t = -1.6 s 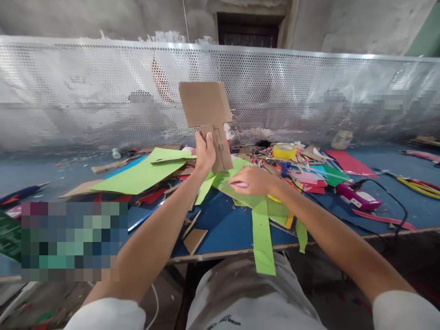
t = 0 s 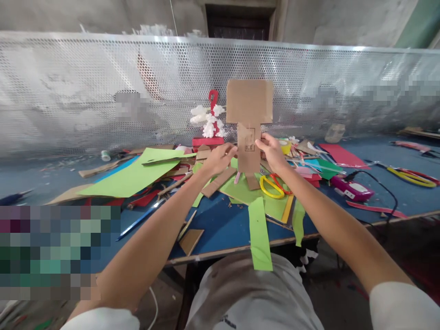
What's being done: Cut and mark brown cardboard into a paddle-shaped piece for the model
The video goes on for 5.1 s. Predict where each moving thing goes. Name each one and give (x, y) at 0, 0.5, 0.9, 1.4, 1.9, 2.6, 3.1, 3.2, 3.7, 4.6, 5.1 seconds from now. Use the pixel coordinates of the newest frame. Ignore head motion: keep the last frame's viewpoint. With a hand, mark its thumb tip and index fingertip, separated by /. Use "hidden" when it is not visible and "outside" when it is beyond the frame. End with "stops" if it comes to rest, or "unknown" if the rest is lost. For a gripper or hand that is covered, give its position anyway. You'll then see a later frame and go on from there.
paddle-shaped brown cardboard: (250, 114) (223, 107) (205, 109) (169, 112) (176, 104) (178, 101) (181, 105) (179, 102) (176, 94) (182, 93) (181, 95)
yellow and orange scissors: (270, 184) (270, 184) (273, 185) (260, 161) (255, 162) (253, 162) (251, 164) (251, 164) (249, 165) stops
left hand: (236, 150)/(236, 156) (234, 148)/(233, 143) (228, 144)/(224, 134) (212, 137)/(204, 130) (216, 133)/(208, 126) (219, 135)/(212, 128) (218, 135)/(212, 130) (217, 135)/(211, 129) (218, 136)/(213, 127) (222, 137)/(216, 131) (218, 133)/(215, 131)
right hand: (254, 139)/(254, 140) (257, 166)/(259, 159) (267, 186)/(268, 177) (254, 163)/(256, 156) (247, 158)/(252, 161) (246, 160)/(249, 161) (240, 159)/(249, 163) stops

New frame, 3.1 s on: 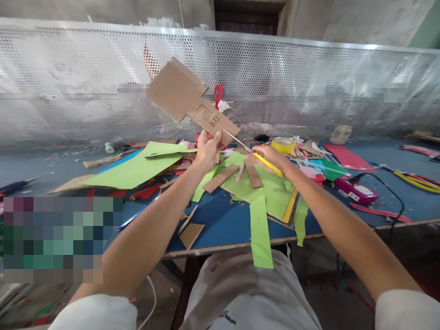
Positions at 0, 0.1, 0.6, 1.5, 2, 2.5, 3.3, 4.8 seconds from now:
paddle-shaped brown cardboard: (186, 98) (184, 95) (181, 87) (187, 86) (186, 88) (187, 88) (189, 91) (192, 95)
left hand: (222, 131)/(216, 125) (221, 131)/(215, 125) (222, 132)/(217, 122) (226, 133)/(220, 127) (222, 128)/(219, 126) (223, 131)/(220, 128) (227, 131)/(224, 131) (220, 127)/(216, 131)
right hand: (243, 156)/(252, 160) (243, 156)/(251, 160) (244, 156)/(253, 161) (240, 155)/(251, 164) (243, 155)/(252, 162) (241, 157)/(252, 164) (240, 157)/(250, 163) (241, 159)/(245, 150)

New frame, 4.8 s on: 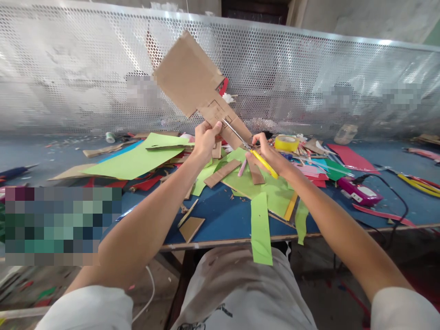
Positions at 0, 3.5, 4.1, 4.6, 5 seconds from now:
paddle-shaped brown cardboard: (196, 85) (212, 90) (212, 90) (215, 93) (216, 94)
left hand: (224, 121)/(220, 125) (233, 123)/(230, 130) (233, 121)/(231, 128) (229, 120)/(228, 132) (230, 119)/(229, 130)

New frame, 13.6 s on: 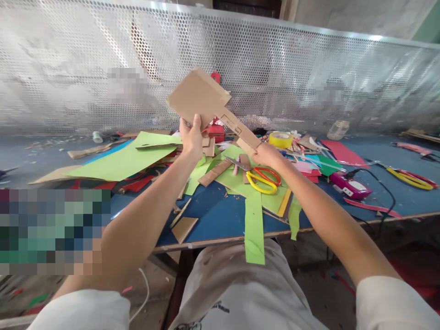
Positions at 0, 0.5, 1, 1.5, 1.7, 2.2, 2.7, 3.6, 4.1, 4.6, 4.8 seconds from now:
paddle-shaped brown cardboard: (205, 105) (209, 102) (214, 99) (233, 93) (252, 86) (251, 89) (274, 88) (283, 83) (276, 87) (259, 98) (254, 100)
brown cardboard strip: (246, 144) (242, 131) (238, 137) (237, 139) (241, 138) (242, 140) (254, 129) (257, 126) (254, 130) (245, 138) (243, 142)
left hand: (198, 110)/(194, 114) (201, 110)/(195, 111) (210, 110)/(208, 114) (242, 136)/(240, 129) (246, 139)/(245, 125) (244, 141)/(242, 122) (244, 147)/(246, 128) (246, 148)/(245, 131) (245, 144)/(243, 124) (244, 139)/(242, 126) (245, 139)/(241, 137)
right hand: (253, 150)/(252, 146) (250, 140)/(252, 139) (239, 149)/(238, 143) (240, 135)/(241, 132) (243, 129)/(242, 130) (243, 127)/(243, 128) (262, 118)/(264, 124) (265, 117)/(267, 123) (259, 119)/(262, 125) (251, 125)/(253, 129) (247, 129)/(251, 132)

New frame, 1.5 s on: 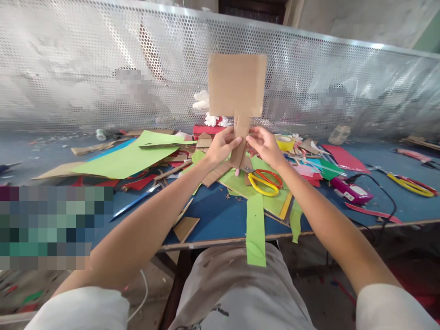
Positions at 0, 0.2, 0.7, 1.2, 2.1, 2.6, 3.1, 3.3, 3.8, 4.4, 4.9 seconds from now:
paddle-shaped brown cardboard: (238, 96) (257, 90) (255, 93) (278, 93) (287, 88) (281, 91) (263, 102) (258, 103) (246, 105) (222, 106) (220, 106)
brown cardboard strip: (240, 141) (244, 140) (245, 142) (257, 132) (260, 129) (257, 133) (248, 141) (247, 144) (239, 149) (223, 146) (222, 146)
left hand: (245, 139)/(244, 131) (249, 141)/(249, 128) (248, 143)/(246, 124) (247, 149)/(250, 131) (249, 150)/(248, 134) (248, 147)/(247, 126) (247, 141)/(246, 129) (248, 142)/(245, 139) (244, 132)/(238, 143) (227, 126)/(219, 137) (223, 126)/(218, 137)
right hand: (243, 137)/(244, 134) (246, 132)/(245, 132) (247, 130)/(246, 131) (265, 121)/(268, 128) (269, 120)/(271, 126) (263, 122)/(266, 128) (254, 128)/(257, 132) (251, 131)/(254, 134) (244, 137)/(245, 139) (241, 168)/(242, 163) (253, 162)/(250, 154)

